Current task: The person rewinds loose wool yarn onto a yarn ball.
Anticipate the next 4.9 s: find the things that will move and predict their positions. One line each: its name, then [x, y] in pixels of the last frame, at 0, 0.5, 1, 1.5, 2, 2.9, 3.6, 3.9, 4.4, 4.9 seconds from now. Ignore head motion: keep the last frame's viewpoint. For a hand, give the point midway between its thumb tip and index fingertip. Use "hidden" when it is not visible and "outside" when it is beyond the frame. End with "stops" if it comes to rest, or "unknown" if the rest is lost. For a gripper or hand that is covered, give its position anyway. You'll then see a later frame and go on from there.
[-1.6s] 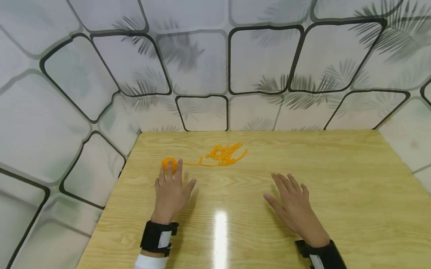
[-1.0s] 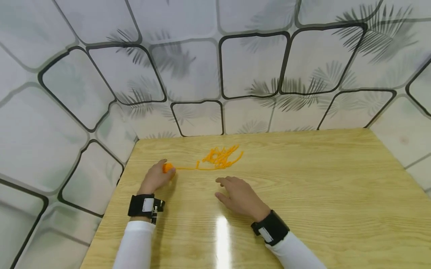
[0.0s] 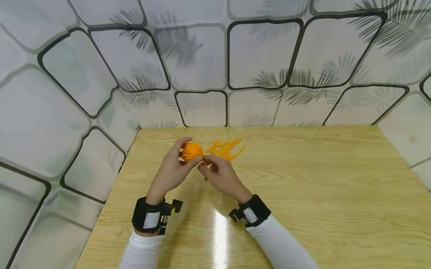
orange yarn ball: [193, 152] [193, 147] [199, 148] [208, 156] [221, 160] [211, 147] [204, 144] [203, 145] [210, 152] [222, 162]
loose orange yarn: [224, 150] [223, 154] [224, 155] [227, 156] [232, 154] [227, 155] [222, 155] [222, 157] [225, 174] [231, 178]
left hand: [197, 149] [197, 143] [200, 141] [205, 151] [221, 157] [210, 146] [203, 144] [202, 144] [214, 147] [224, 159]
right hand: [198, 163] [209, 174] [220, 179] [235, 170] [236, 168] [224, 174] [220, 184] [223, 186] [236, 171] [236, 123]

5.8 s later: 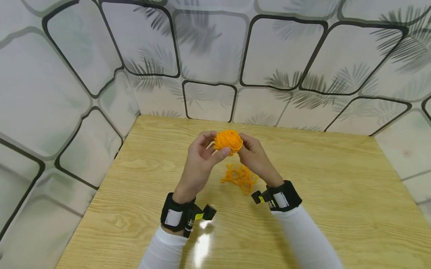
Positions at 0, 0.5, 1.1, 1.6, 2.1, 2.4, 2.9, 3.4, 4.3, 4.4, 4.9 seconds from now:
orange yarn ball: [228, 142] [217, 139] [221, 144] [232, 152] [241, 162] [245, 166] [235, 148] [235, 134] [254, 177] [257, 185] [239, 161]
loose orange yarn: [240, 177] [233, 175] [240, 182] [255, 179] [257, 176] [258, 181] [245, 189] [251, 174] [274, 189] [275, 191] [263, 182]
left hand: [225, 143] [215, 137] [225, 139] [235, 146] [241, 156] [244, 162] [230, 145] [234, 133] [252, 176] [254, 181] [233, 159]
right hand: [232, 143] [226, 167] [239, 167] [258, 134] [264, 121] [257, 128] [236, 161] [239, 179] [264, 150] [260, 151] [241, 171]

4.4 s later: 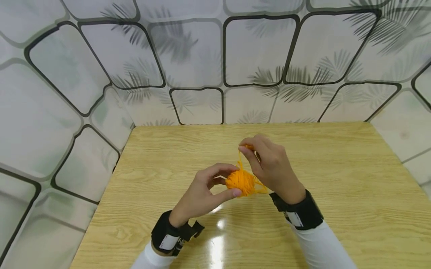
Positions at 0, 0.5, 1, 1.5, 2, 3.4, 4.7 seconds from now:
orange yarn ball: [240, 183] [220, 161] [213, 154] [216, 158] [230, 178] [220, 155] [223, 163]
loose orange yarn: [259, 187] [247, 179] [238, 172] [242, 180] [256, 195] [243, 188] [248, 196]
left hand: [237, 179] [214, 160] [212, 156] [218, 160] [229, 177] [220, 160] [217, 161]
right hand: [241, 149] [227, 170] [224, 187] [242, 187] [252, 161] [228, 183] [232, 167]

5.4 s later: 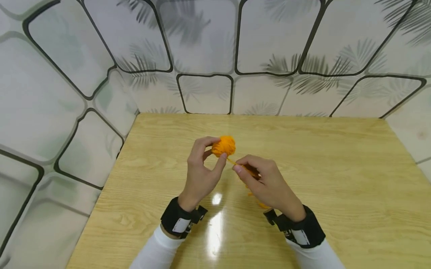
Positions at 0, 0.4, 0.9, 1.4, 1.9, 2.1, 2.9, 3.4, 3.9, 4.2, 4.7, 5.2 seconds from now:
orange yarn ball: [224, 146] [245, 177] [228, 149] [226, 147] [235, 156] [236, 159] [244, 188] [223, 146] [222, 144] [226, 147] [226, 150] [238, 170]
loose orange yarn: [255, 194] [265, 194] [252, 191] [243, 181] [257, 193] [260, 193] [264, 191] [256, 198] [247, 195] [246, 193] [256, 192] [267, 189]
left hand: [222, 148] [241, 172] [220, 147] [222, 147] [231, 155] [233, 158] [240, 180] [214, 144] [220, 146] [225, 149] [228, 152] [240, 169]
right hand: [235, 170] [252, 156] [235, 166] [235, 172] [245, 164] [249, 162] [255, 155] [236, 164] [230, 168] [232, 167] [241, 166] [262, 155]

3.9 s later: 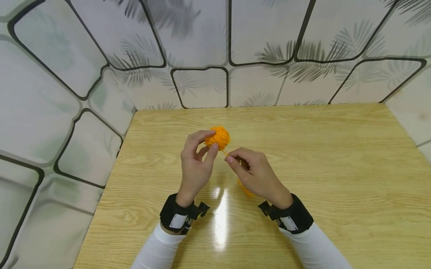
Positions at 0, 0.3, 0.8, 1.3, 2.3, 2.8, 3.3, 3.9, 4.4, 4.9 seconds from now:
orange yarn ball: [218, 138] [221, 141] [222, 144] [235, 163] [218, 139] [215, 138] [239, 171] [223, 140] [215, 138] [236, 165]
loose orange yarn: [245, 188] [243, 186] [253, 185] [264, 181] [242, 159] [255, 158] [259, 174] [243, 182] [242, 182] [248, 181]
left hand: [215, 140] [221, 143] [224, 146] [237, 162] [213, 140] [215, 140] [238, 166] [217, 139] [213, 138] [236, 163]
right hand: [227, 162] [228, 161] [237, 159] [258, 148] [229, 159] [239, 157] [252, 144] [233, 155] [232, 161] [249, 147]

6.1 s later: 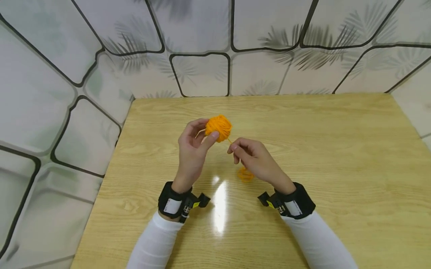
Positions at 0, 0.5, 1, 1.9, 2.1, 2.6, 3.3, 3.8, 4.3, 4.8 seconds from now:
orange yarn ball: [218, 129] [222, 135] [240, 156] [218, 129] [208, 122] [218, 132] [244, 165] [232, 141] [219, 132] [230, 145]
loose orange yarn: [245, 174] [251, 177] [267, 172] [258, 168] [229, 141] [243, 149] [266, 157] [253, 164] [228, 149] [263, 167]
left hand: [213, 128] [222, 134] [240, 154] [210, 129] [201, 123] [217, 132] [242, 162] [225, 139] [217, 132] [229, 145]
right hand: [231, 150] [237, 150] [252, 141] [239, 143] [230, 152] [235, 153] [255, 138] [238, 145] [231, 154] [252, 148]

